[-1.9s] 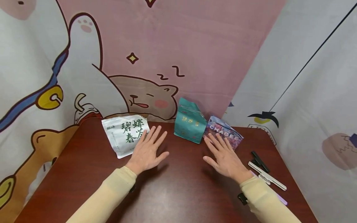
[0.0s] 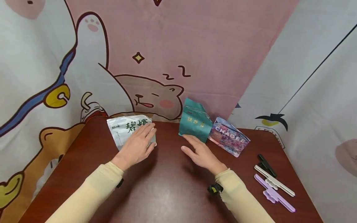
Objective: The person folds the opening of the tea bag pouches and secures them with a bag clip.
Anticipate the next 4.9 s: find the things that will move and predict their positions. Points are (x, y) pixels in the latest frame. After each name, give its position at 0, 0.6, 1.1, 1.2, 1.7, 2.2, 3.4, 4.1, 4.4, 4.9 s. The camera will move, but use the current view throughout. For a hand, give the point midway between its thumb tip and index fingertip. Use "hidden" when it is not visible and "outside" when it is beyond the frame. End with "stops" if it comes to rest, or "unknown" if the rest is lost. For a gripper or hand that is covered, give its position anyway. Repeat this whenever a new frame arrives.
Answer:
left hand: (159, 136) (152, 127) (147, 119) (147, 118) (146, 118) (146, 120) (153, 121) (154, 122) (154, 123) (154, 126)
right hand: (186, 142) (178, 140) (176, 137) (175, 136) (173, 136) (166, 131) (158, 126) stops

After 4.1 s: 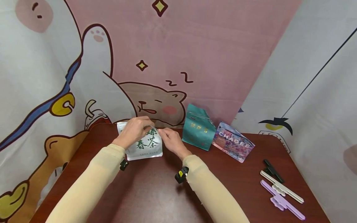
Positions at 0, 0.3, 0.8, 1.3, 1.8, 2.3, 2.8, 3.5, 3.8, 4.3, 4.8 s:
left hand: (158, 128) (158, 129) (157, 131) (153, 132) (149, 130) (148, 130) (147, 127) (148, 129) stops

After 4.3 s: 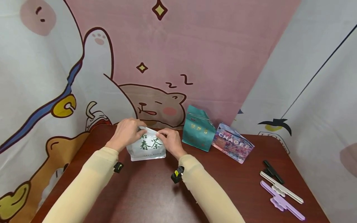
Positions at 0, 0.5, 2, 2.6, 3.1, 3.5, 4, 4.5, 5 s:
right hand: (160, 134) (161, 135) (187, 144) (203, 153) (220, 158) (235, 165) (250, 171) (262, 178) (270, 186)

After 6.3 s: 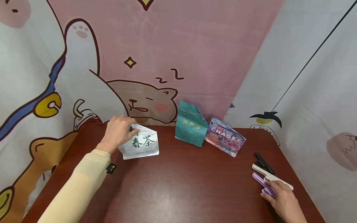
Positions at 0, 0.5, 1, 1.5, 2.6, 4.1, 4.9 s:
purple bag clip: (271, 189) (270, 189) (270, 189) (270, 188) (269, 187) (252, 178) (234, 165)
right hand: (268, 190) (268, 188) (271, 187) (270, 186) (274, 189) (255, 178) (238, 164)

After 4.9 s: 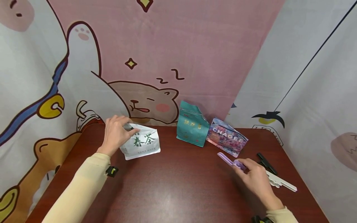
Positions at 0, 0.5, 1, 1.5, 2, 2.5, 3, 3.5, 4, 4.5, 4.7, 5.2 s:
purple bag clip: (235, 165) (224, 160) (215, 153) (205, 147) (197, 141) (193, 138) (183, 133) (176, 131) (170, 130) (163, 129) (160, 129) (155, 129)
left hand: (139, 128) (139, 129) (141, 129) (143, 129) (145, 129) stops
right hand: (239, 165) (228, 159) (220, 152) (212, 145) (204, 140) (200, 136) (189, 132) (183, 130) (177, 130) (171, 130) (168, 130) (164, 129)

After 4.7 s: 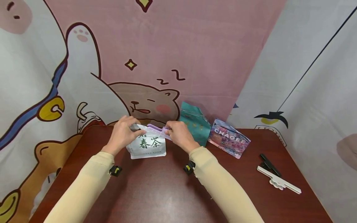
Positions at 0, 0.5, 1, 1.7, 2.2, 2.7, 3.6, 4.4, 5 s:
purple bag clip: (161, 131) (156, 130) (153, 129) stops
right hand: (169, 131) (165, 131) (159, 129) (157, 128) (157, 128) (157, 127) (159, 127) (168, 130) (176, 137)

